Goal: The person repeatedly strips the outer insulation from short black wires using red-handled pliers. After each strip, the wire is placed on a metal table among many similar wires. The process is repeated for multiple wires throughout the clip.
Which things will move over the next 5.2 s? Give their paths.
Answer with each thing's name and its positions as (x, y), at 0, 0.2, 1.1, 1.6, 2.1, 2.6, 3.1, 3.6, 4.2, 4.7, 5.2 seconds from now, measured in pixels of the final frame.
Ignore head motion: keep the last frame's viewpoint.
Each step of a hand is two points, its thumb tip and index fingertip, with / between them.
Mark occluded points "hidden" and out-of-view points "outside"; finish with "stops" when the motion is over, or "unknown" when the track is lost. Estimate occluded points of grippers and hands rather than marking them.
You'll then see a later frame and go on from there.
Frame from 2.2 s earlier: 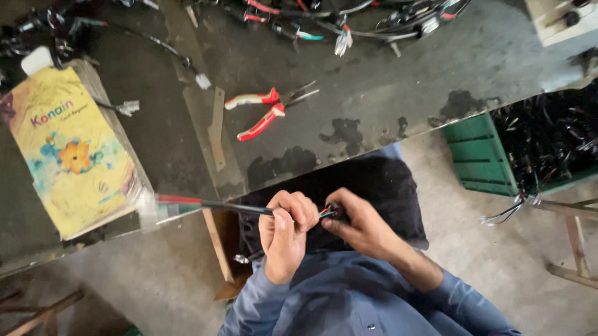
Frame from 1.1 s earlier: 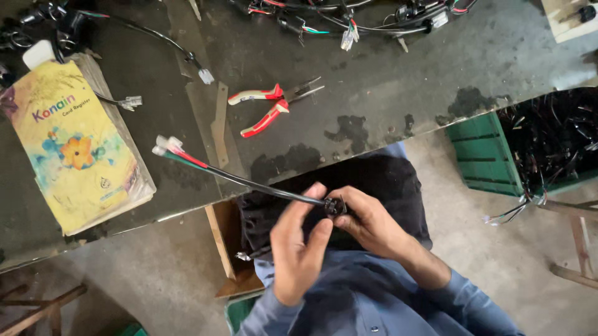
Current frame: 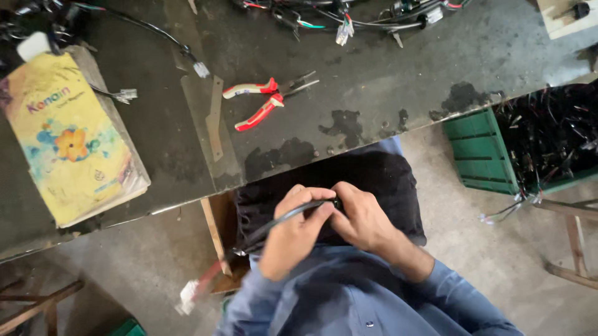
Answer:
red-handled pliers: (273, 95) (273, 95) (335, 225) (328, 207) (325, 204) (329, 204) (326, 199) (310, 175) (297, 123) (298, 123) (303, 132)
black wire with key switch: (276, 222) (275, 216) (302, 145) (305, 153) (304, 150) (302, 155) (303, 151) hidden hidden hidden hidden
black wire with key switch: (362, 24) (362, 24) (362, 24) (362, 24) (362, 24) (362, 24) (362, 24) (362, 24) (381, 9) (348, 90) (352, 85)
black wire with key switch: hidden hidden hidden hidden hidden hidden hidden hidden hidden (313, 65) (338, 61)
left hand: (328, 204)/(329, 193) (329, 221)/(332, 208) (345, 233)/(341, 222) (331, 214)/(325, 204) (333, 212)/(325, 200) (338, 210)/(327, 203) (337, 206)/(326, 196) (326, 178)/(308, 168) (296, 143)/(287, 113) (300, 141)/(292, 113) (317, 41)/(316, 24)
right hand: (331, 209)/(336, 197) (341, 219)/(338, 220) (360, 200)/(351, 185) (346, 198)/(344, 175) (347, 187)/(347, 165) (350, 191)/(347, 170) (349, 192)/(355, 173) (481, 93)/(482, 81) (361, 46)/(362, 15) (344, 103)/(338, 90) (347, 98)/(341, 87)

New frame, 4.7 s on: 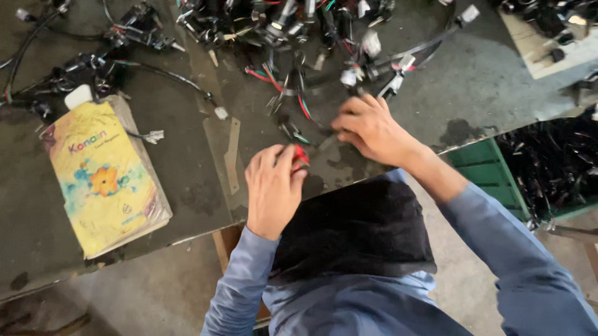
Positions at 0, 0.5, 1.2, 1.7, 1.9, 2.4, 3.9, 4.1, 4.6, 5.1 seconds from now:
red-handled pliers: (300, 157) (304, 165) (304, 165) (304, 165) (304, 165) (304, 165) (301, 196) (331, 258) (330, 236) (332, 239)
black wire with key switch: hidden (313, 87) (353, 215) (265, 223) (277, 203) (278, 202) (347, 158) (321, 193) (300, 182) (300, 181)
black wire with key switch: (344, 127) (347, 122) (346, 109) stops
black wire with key switch: (306, 112) (324, 109) stops
left hand: (303, 173)/(295, 148) (315, 86)/(313, 72) (335, 234)/(342, 228) (275, 237)/(296, 238) (291, 222)/(302, 221) (321, 235)/(308, 213) (316, 201)/(308, 196) (343, 260)/(336, 246) (335, 245)/(326, 234) (340, 246)/(329, 237)
right hand: (343, 137)/(336, 126) (345, 133)/(339, 123) (355, 200)/(345, 208) (322, 251)/(322, 237) (327, 246)/(327, 228) (330, 246)/(331, 225) (363, 210)/(361, 192) (363, 241)/(353, 218) (344, 226)/(341, 207) (352, 225)/(349, 203)

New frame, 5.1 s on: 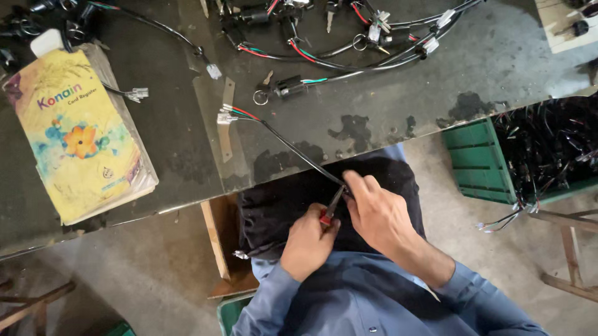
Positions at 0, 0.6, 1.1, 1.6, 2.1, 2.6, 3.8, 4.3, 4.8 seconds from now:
red-handled pliers: (328, 215) (335, 221) (313, 198) (330, 116) stops
black wire with key switch: (299, 154) (298, 215) hidden hidden hidden hidden hidden hidden hidden
black wire with key switch: (355, 73) (355, 73) (355, 73) (375, 77) (342, 186) (368, 211) (282, 170) (280, 180) (293, 184)
left hand: (336, 222)/(325, 213) (338, 217)/(336, 204) (316, 204)/(308, 194) (314, 95)/(308, 76) (341, 205)/(351, 200) (357, 220)/(357, 220) (338, 216)/(319, 191) (322, 209)/(317, 196) (333, 218)/(315, 188)
right hand: (351, 201)/(350, 178) (367, 254)/(365, 232) (475, 122)/(495, 103) (354, 196)/(364, 176) (314, 279)/(301, 242) (388, 171)/(368, 189) (335, 218)/(332, 201) (336, 226)/(322, 218) (337, 217)/(338, 197)

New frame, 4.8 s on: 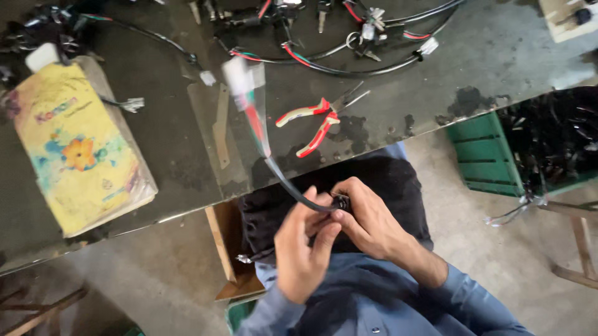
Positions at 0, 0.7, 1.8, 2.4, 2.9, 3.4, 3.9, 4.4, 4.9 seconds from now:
red-handled pliers: (328, 113) (328, 113) (329, 211) (326, 218) (329, 210) (309, 193) (338, 100) stops
black wire with key switch: (288, 185) (286, 193) (306, 159) (296, 167) (288, 209) (287, 10) hidden hidden hidden
black wire with key switch: (335, 72) (335, 72) (335, 72) (335, 72) (335, 72) (335, 72) (361, 67) (331, 121) (357, 183)
left hand: (330, 218)/(311, 188) (340, 221)/(343, 214) (341, 221)/(335, 208) (336, 221)/(325, 209) (336, 208)/(333, 191) (318, 199)/(308, 189) (339, 58)/(345, 53) (328, 54)/(333, 44) (340, 203)/(348, 200)
right hand: (336, 216)/(336, 195) (342, 227)/(343, 228) (351, 207)/(347, 179) (346, 204)/(348, 182) (353, 239)/(350, 219) (476, 124)/(520, 82) (332, 241)/(335, 228) (320, 148)/(317, 133) (376, 175)/(353, 172)

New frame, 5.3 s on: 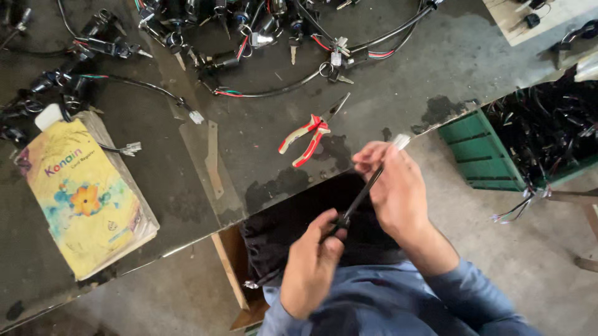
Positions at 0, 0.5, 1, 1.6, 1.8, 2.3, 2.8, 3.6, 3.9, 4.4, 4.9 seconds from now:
red-handled pliers: (319, 125) (319, 125) (319, 125) (319, 125) (319, 125) (319, 125) (322, 139) (324, 225) (323, 225) (327, 226) (329, 232)
black wire with key switch: (360, 198) (244, 230) (263, 206) (255, 204) (264, 218) (285, 203) (343, 130) (296, 174) (292, 176) (289, 177) (297, 187)
left hand: (336, 239)/(334, 225) (251, 237)/(273, 243) (309, 234)/(299, 220) (317, 232)/(305, 213) (334, 235)/(328, 211) (337, 231)/(341, 222) (330, 144)/(316, 130) (333, 232)/(323, 221) (331, 228)/(320, 224) (340, 225)/(329, 212) (340, 241)/(328, 236)
right hand: (396, 151)/(377, 161) (312, 254)/(313, 240) (318, 241)/(312, 218) (321, 239)/(313, 212) (333, 238)/(329, 219) (346, 233)/(349, 234) (360, 185)/(363, 166) (341, 214)/(338, 194) (343, 207)/(339, 187) (336, 221)/(340, 201) (343, 223)/(349, 208)

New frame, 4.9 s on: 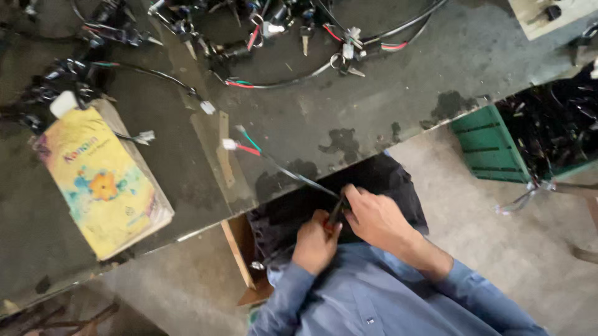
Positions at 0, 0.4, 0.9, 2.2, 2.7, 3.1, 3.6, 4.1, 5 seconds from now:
red-handled pliers: (331, 222) (309, 142) (309, 115) stops
black wire with key switch: (277, 85) (277, 85) (298, 187) (261, 214) (338, 209) (261, 193) (269, 180) (259, 165) (275, 185)
left hand: (341, 231)/(330, 226) (313, 152)/(295, 120) (276, 176)/(283, 188) (258, 230)/(286, 233) (332, 217)/(331, 223) (275, 207)/(287, 196) (311, 211)/(297, 194) (309, 212)/(293, 192) (324, 220)/(327, 208)
right hand: (345, 213)/(350, 199) (448, 132)/(470, 110) (345, 209)/(339, 194) (324, 242)/(321, 225) (378, 221)/(353, 157) (317, 228)/(316, 214) (323, 225)/(318, 212) (315, 214)/(315, 190) (327, 223)/(332, 208)

